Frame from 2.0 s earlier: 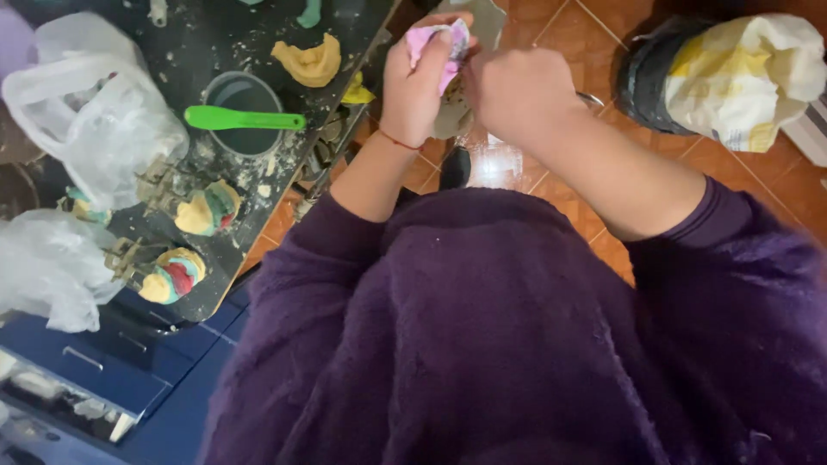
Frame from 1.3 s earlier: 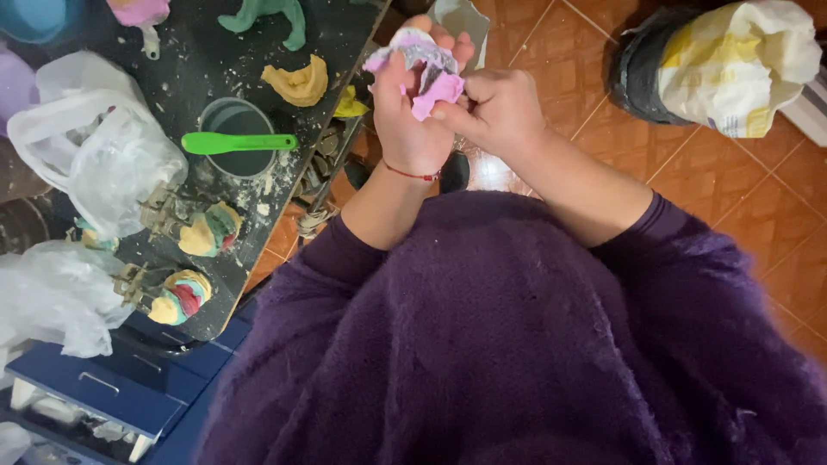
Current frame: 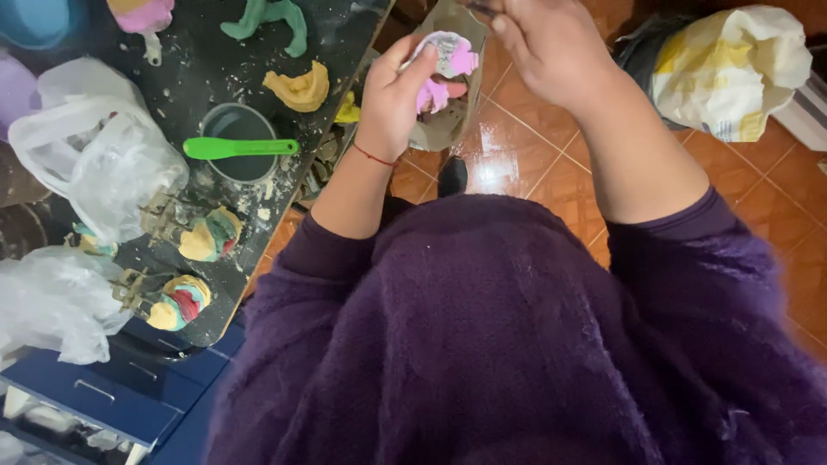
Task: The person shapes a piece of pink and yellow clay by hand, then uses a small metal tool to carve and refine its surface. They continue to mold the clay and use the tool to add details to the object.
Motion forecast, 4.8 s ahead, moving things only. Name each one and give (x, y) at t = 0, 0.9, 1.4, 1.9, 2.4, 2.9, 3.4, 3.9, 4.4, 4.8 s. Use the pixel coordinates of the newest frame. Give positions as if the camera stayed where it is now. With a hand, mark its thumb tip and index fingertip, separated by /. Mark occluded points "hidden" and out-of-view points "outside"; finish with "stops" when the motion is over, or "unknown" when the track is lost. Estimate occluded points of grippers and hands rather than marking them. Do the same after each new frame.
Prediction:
pink clay and foil piece: (442, 67) (436, 78) (418, 62) (429, 69) (429, 79) (436, 82) (429, 60) (425, 57) stops
small metal tool: (481, 8) (497, 94) (504, 89) (464, 57) (459, 85) (463, 76) (471, 47) (461, 54) (458, 41) (455, 46)
left hand: (431, 56)/(443, 37) (421, 65)/(431, 44) (405, 57)/(410, 32) (417, 58)/(424, 43) (422, 73)/(429, 54) (433, 67)/(438, 52) (420, 45)/(428, 31) (409, 50)/(413, 27) (415, 51)/(413, 28) (412, 51)/(406, 26)
right hand: (496, 28)/(502, 21) (439, 87)/(480, 75) (444, 96)/(477, 103) (437, 86)/(480, 52) (445, 95)/(478, 96) (444, 97)/(490, 60) (433, 93)/(494, 42) (437, 73)/(479, 73) (429, 71)/(472, 48) (431, 60)/(469, 51)

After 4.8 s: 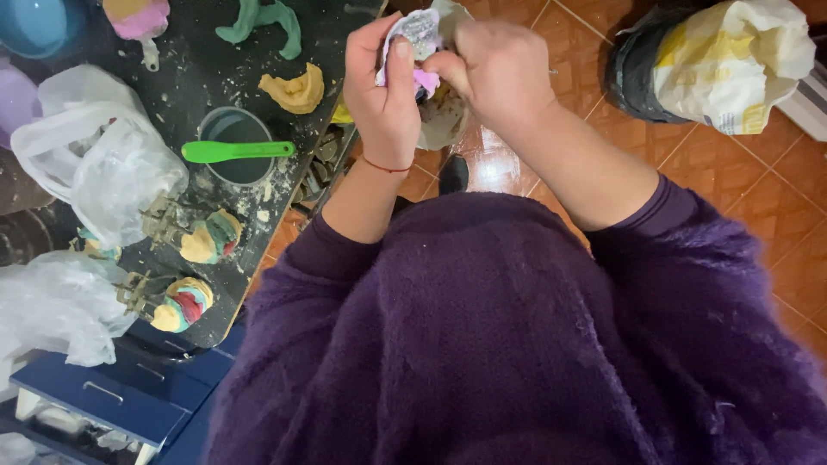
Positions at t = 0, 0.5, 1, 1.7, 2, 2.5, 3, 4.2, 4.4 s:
pink clay and foil piece: (416, 48) (415, 42) (422, 52) (436, 48) (434, 45) (417, 63) (392, 75) (424, 83) (425, 78)
small metal tool: (447, 43) (446, 36) (459, 34) (503, 45) (520, 49) (547, 56) (456, 83) (451, 88) (453, 90)
left hand: (403, 49)/(397, 24) (404, 46)/(394, 21) (407, 41)/(410, 21) (436, 51)/(433, 32) (445, 51)/(431, 46) (416, 61)/(407, 48) (382, 70)/(386, 49) (424, 69)/(430, 69) (425, 64)/(432, 44)
right hand: (424, 58)/(462, 48) (426, 55)/(460, 54) (426, 62)/(477, 25) (450, 69)/(466, 47) (449, 72)/(461, 52) (532, 22)/(541, 30) (451, 94)/(454, 73) (432, 139)/(466, 66) (436, 147)/(482, 96)

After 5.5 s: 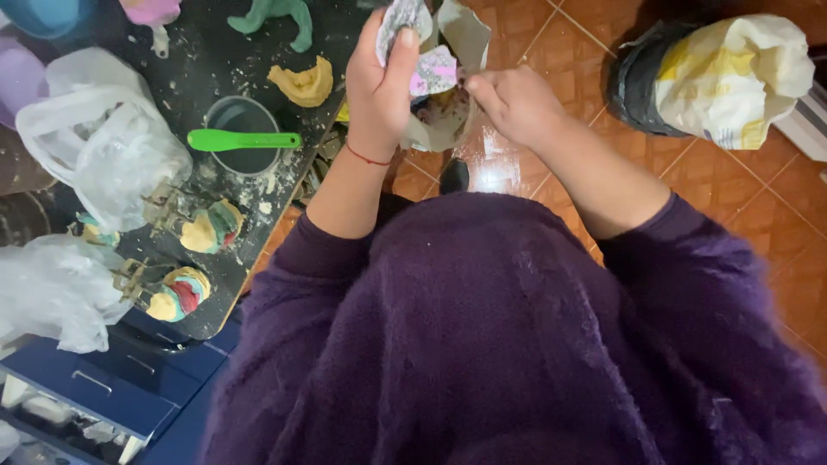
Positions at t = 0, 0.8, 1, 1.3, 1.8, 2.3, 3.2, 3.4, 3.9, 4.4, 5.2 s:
pink clay and foil piece: (420, 52) (419, 52) (425, 58) (427, 62) (432, 66) (427, 62) (429, 56) (430, 70) (434, 58) (440, 52) (441, 46)
small metal tool: (463, 80) (461, 99) (477, 67) (474, 71) (467, 83) (468, 78) (479, 40) (473, 49) (464, 43) (465, 52) (465, 44)
left hand: (409, 41)/(409, 12) (406, 41)/(414, 16) (415, 52)/(414, 31) (417, 55)/(423, 39) (429, 62)/(432, 50) (423, 54)/(428, 41) (422, 76)/(422, 30) (421, 49)/(432, 28) (424, 48)/(437, 14) (434, 41)/(447, 13) (429, 41)/(444, 5)
right hand: (471, 79)/(489, 106) (453, 114)/(484, 121) (450, 105)/(492, 84) (446, 105)/(498, 65) (451, 119)/(490, 97) (445, 111)/(496, 94) (456, 72)/(503, 51) (465, 68)/(499, 44) (428, 99)/(494, 44) (433, 96)/(490, 52) (432, 83)/(485, 52)

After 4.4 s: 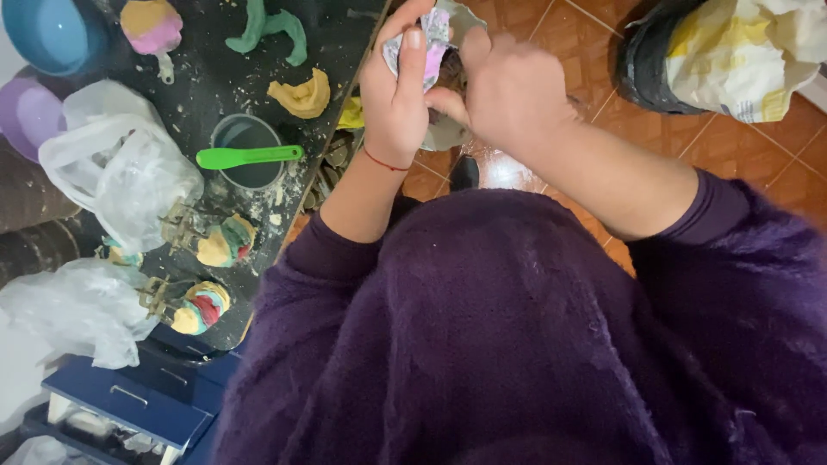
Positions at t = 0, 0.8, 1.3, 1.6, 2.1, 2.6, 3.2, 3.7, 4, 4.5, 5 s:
pink clay and foil piece: (424, 50) (425, 43) (420, 42) (418, 40) (426, 50) (417, 34) (422, 31) (415, 30) (409, 25) (403, 22) (447, 16)
small metal tool: (454, 45) (453, 37) (444, 57) (443, 54) (457, 51) (435, 68) (449, 58) (451, 6) (441, 16) (470, 12) (494, 9)
left hand: (415, 40)/(427, 8) (412, 40)/(424, 0) (397, 35)/(419, 4) (392, 30)/(417, 3) (411, 36)/(431, 4) (406, 50)/outside (416, 51)/outside (348, 15)/outside (357, 11)/outside (363, 6)/outside (413, 19)/outside
right hand: (424, 94)/(481, 42) (422, 81)/(475, 44) (420, 84)/(463, 65) (418, 83)/(468, 54) (441, 74)/(481, 46) (421, 76)/(459, 82) (427, 68)/(474, 49) (470, 51)/(464, 20) (464, 53)/(457, 39) (456, 70)/(445, 60) (473, 48)/(477, 47)

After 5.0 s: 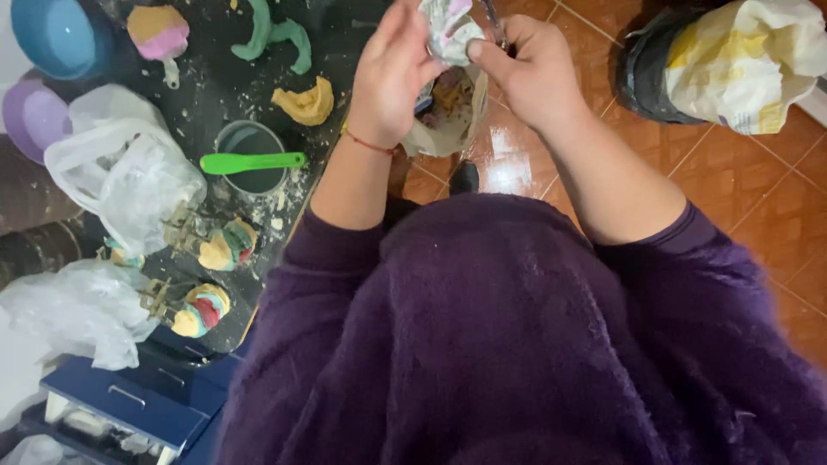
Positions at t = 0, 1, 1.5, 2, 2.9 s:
pink clay and foil piece: (448, 28) (441, 42) (462, 69) (425, 55) (413, 57)
small metal tool: (495, 22) hidden hidden (463, 89) hidden
left hand: (416, 31)/(433, 4) (430, 76)/(421, 77) (439, 67)/(440, 55) (402, 28)/(434, 14) (385, 48)/(408, 34)
right hand: (474, 59)/(478, 58) (443, 83)/(464, 102) (471, 83)/(504, 84) (457, 99)/(494, 102) (430, 99)/(449, 102)

